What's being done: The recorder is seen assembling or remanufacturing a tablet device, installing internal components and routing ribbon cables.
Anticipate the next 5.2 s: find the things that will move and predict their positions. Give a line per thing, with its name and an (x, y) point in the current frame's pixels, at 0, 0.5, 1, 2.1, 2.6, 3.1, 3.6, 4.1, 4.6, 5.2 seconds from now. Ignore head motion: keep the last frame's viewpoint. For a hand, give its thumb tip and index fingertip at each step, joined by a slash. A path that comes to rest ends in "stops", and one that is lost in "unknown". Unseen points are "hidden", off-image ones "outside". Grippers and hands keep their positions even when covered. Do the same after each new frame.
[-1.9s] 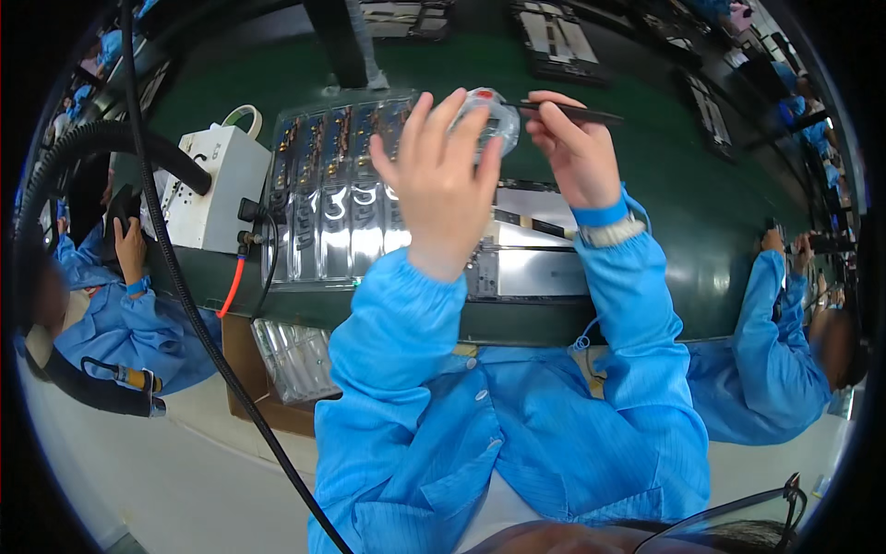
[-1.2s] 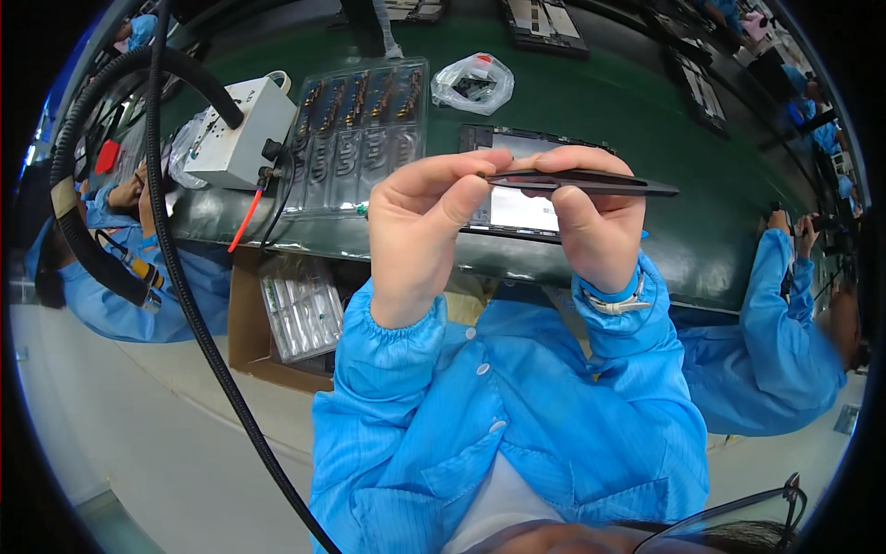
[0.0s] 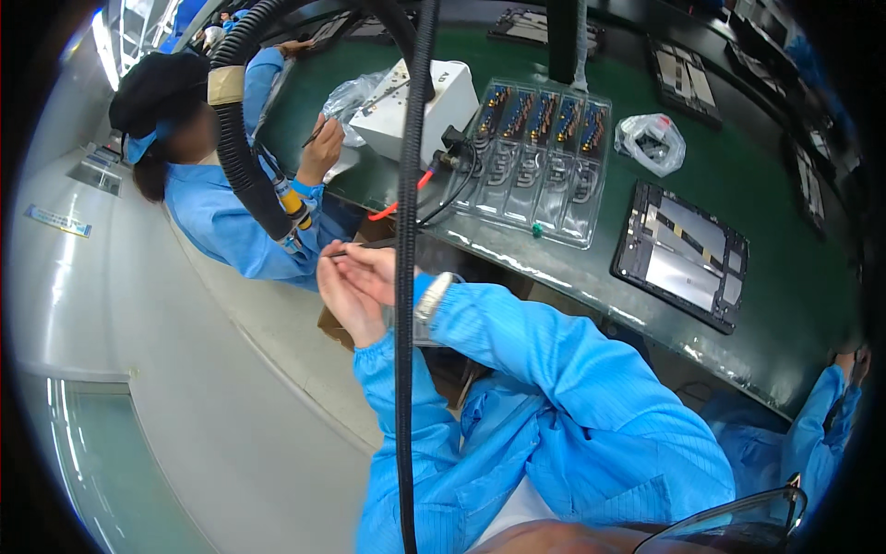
black tweezers: (367, 247) (323, 261) (740, 258) (729, 227) (726, 224) (763, 298) (750, 328) (743, 326) (738, 311) (695, 314)
thin black ribbon cable: hidden hidden hidden hidden hidden hidden hidden hidden (527, 147) (687, 271)
left hand: (324, 260)/(336, 245) (302, 268)/(309, 254) (654, 269)/(667, 227) (685, 231)/(691, 195) (682, 229)/(689, 191) (606, 159)/(607, 138) (481, 94)/(487, 94) (478, 98)/(481, 98) (535, 108)/(542, 94) (675, 297)/(690, 271)
right hand: (350, 245)/(342, 249) (331, 251)/(320, 255) (731, 253)/(723, 237) (710, 223)/(709, 215) (710, 218)/(707, 210) (748, 291)/(741, 291) (730, 305)/(727, 301) (724, 306)/(722, 303) (716, 292)/(705, 281) (670, 301)/(671, 284)

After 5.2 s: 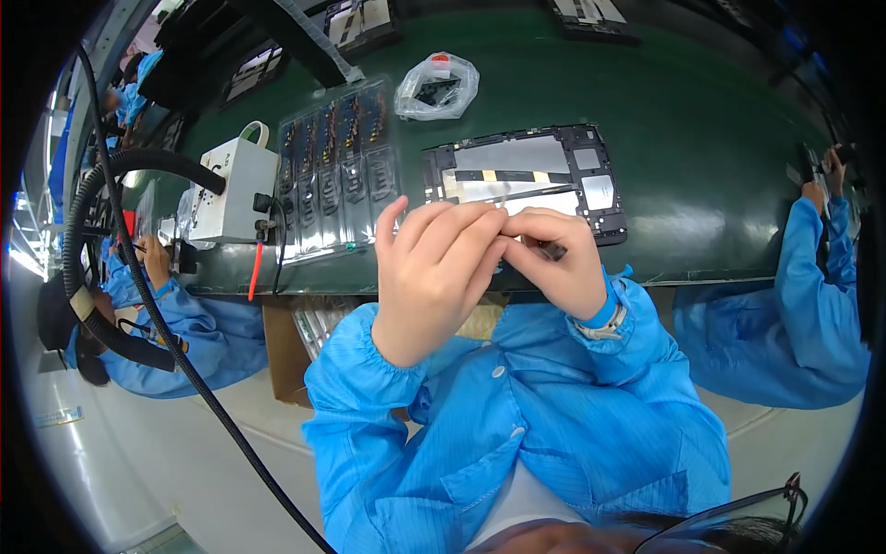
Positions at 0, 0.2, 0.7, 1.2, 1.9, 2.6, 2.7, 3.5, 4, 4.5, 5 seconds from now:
black tweezers: (544, 248) (541, 272) (508, 294) (494, 279) (481, 298) (545, 275) (547, 282) (537, 303) (595, 276) (598, 125) (535, 186)
thin black ribbon cable: (501, 211) (494, 193) (450, 258) (439, 263) (445, 289) (481, 266) (477, 261) (466, 288) (525, 254) (573, 107) (513, 143)
left hand: (496, 248)/(493, 214) (484, 244)/(489, 219) (300, 286)/(295, 278) (293, 324)/(290, 321) (405, 302)/(396, 292) (471, 272)/(462, 258) (476, 270)/(464, 261) (433, 275)/(430, 264) (346, 263)/(349, 248) (514, 162)/(497, 102) (515, 164)/(486, 92)
right hand: (501, 252)/(494, 232) (502, 251)/(498, 230) (495, 285)/(473, 266) (485, 290)/(462, 272) (469, 310)/(453, 293) (496, 278)/(489, 262) (494, 280)/(485, 261) (478, 291)/(470, 277) (544, 255)/(538, 243) (584, 113)/(575, 100) (539, 162)/(525, 148)

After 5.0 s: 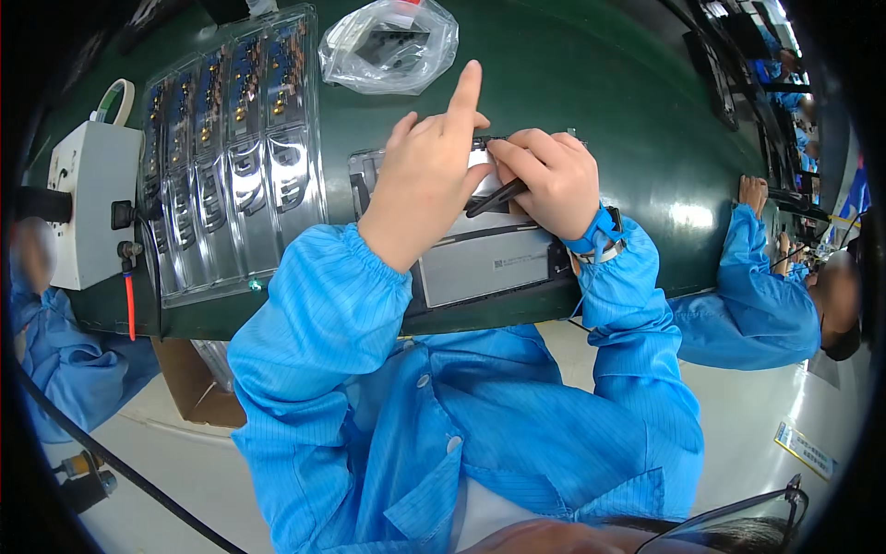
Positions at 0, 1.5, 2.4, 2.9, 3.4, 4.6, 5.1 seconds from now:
black tweezers: (498, 198) (626, 156) (596, 145) (502, 181) (498, 183) hidden (516, 151)
open tablet chassis: (471, 226) (471, 226) (471, 226) (473, 226) (474, 236) (672, 307) (473, 200)
thin black ribbon cable: (485, 141) (537, 140) (550, 139) hidden hidden hidden hidden
left hand: (479, 167)/(476, 69) (437, 179)/(478, 148) (488, 190)/(491, 174) (467, 347)/(486, 314) (448, 316)/(475, 311) (602, 345)/(666, 333) (486, 271)/(492, 245)
right hand: (506, 166)/(498, 148) (584, 148)/(580, 139) (574, 147)/(580, 132) (524, 161)/(489, 133) (510, 167)/(484, 154) (681, 142)/(682, 111) (530, 155)/(510, 125)

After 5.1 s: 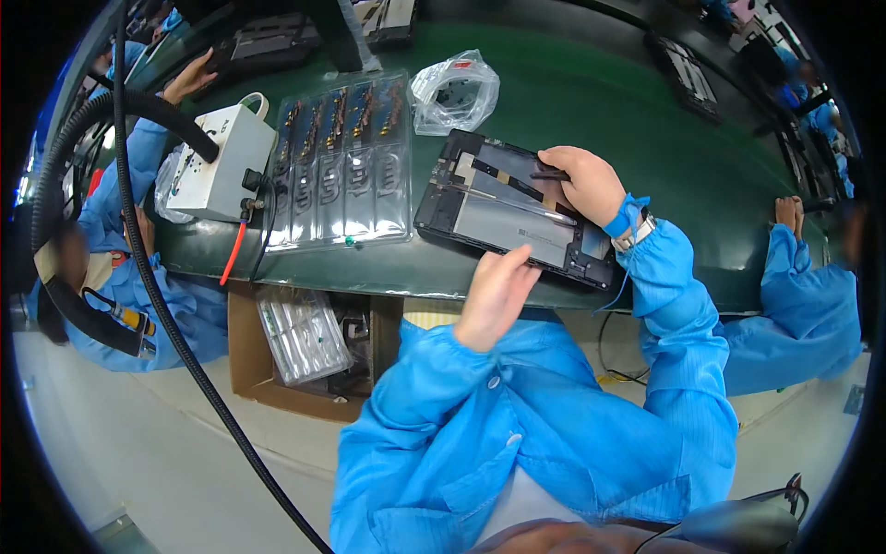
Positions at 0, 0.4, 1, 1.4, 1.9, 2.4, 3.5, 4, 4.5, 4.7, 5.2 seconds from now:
black tweezers: (551, 176) (554, 189) (590, 195) (581, 204) (569, 284) (592, 130) hidden hidden (659, 133) (657, 159) (610, 264)
open tablet chassis: (516, 208) (524, 209) (573, 206) (585, 213) (585, 209) (592, 81) (505, 19) stops
open tablet chassis: (684, 76) (684, 76) (684, 76) (684, 76) (684, 76) (684, 76) (634, 38) (645, 85) (578, 173) (569, 184) (525, 204)
clear plastic bag of small parts: (454, 93) (454, 93) (492, 101) (453, 102) stops
left hand: (522, 252)/(529, 237) (455, 249)/(442, 181) (468, 153)/(495, 131) (437, 137)/(440, 134) (496, 500)/(504, 492) unknown
right hand: (562, 178)/(545, 156) (569, 182)/(543, 157) (603, 185)/(578, 164) (599, 183)/(578, 165) (574, 280)/(572, 243) (602, 136)/(591, 104) (650, 59)/(646, 70) (644, 112)/(649, 137) (648, 131)/(652, 115) (642, 158)/(647, 147) (615, 269)/(628, 247)

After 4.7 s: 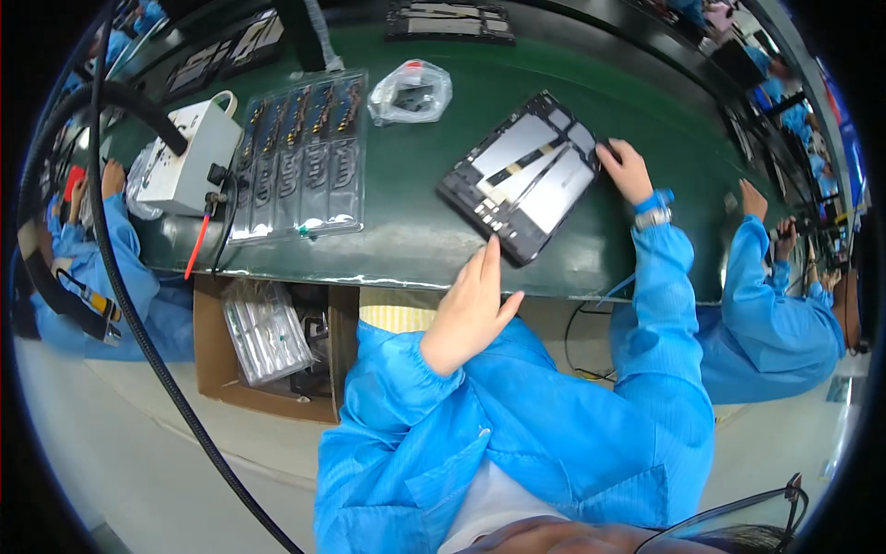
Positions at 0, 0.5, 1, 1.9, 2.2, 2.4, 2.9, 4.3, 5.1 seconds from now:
black tweezers: (613, 152) (565, 251) (473, 178) (451, 91) (451, 93) (452, 96) (628, 221) (543, 121) (523, 142)
open tablet chassis: (523, 177) (476, 194) (466, 198) stops
left hand: (517, 290)/(489, 229) (404, 257)/(380, 220) (402, 123)/(407, 113) (425, 147)/(418, 133) (425, 147)/(418, 133) (429, 148)/(416, 136) (393, 133)/(388, 118) (469, 156)/(463, 130) (468, 167)/(475, 144)
right hand: (597, 151)/(603, 141) (570, 256)/(582, 234) (484, 152)/(476, 137) (432, 99)/(429, 92) (432, 104)/(431, 98) (435, 106)/(434, 100) (613, 222)/(607, 212) (514, 140)/(509, 122) (499, 147)/(496, 142)

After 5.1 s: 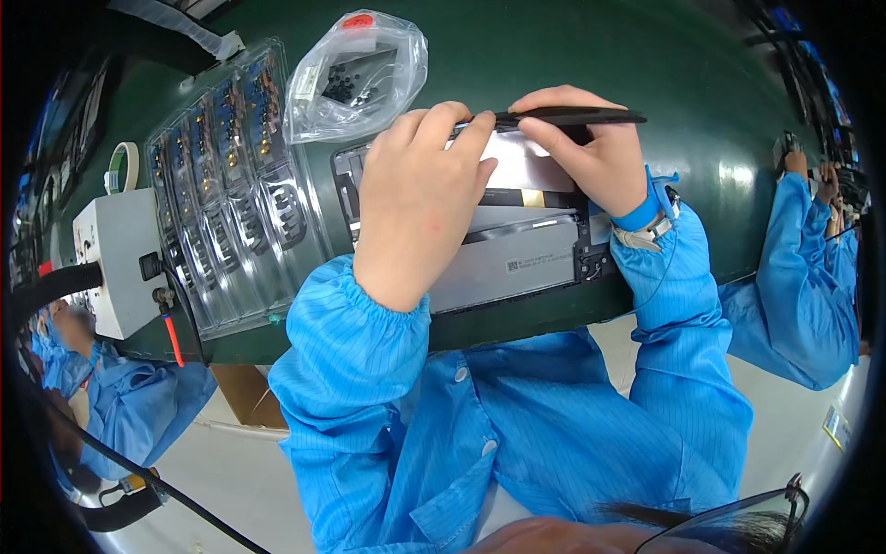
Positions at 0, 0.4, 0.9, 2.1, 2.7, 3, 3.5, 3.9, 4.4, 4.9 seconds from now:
black tweezers: (568, 118) (575, 121) (710, 171) (667, 310) (612, 340) (498, 315) (540, 386) (506, 436) (463, 364) (476, 370)
thin black ribbon cable: hidden hidden hidden hidden (107, 259) (399, 400) (424, 383) (431, 393) (373, 352) (390, 357)
left hand: (481, 165)/(487, 126) (480, 164)/(461, 87) (423, 251)/(407, 212) (160, 144)/(164, 136) (120, 303)/(107, 310) (393, 424)/(403, 438) (426, 415)/(417, 428) (403, 424)/(405, 435) (253, 416)/(249, 412) (355, 379)/(321, 360)
right hand: (528, 127)/(520, 115) (531, 129)/(523, 117) (672, 138)/(664, 130) (649, 268)/(651, 257) (564, 336)/(530, 331) (421, 371)/(381, 347) (457, 398)/(437, 373) (443, 410)/(433, 413) (427, 370)/(414, 365) (438, 379)/(427, 367)

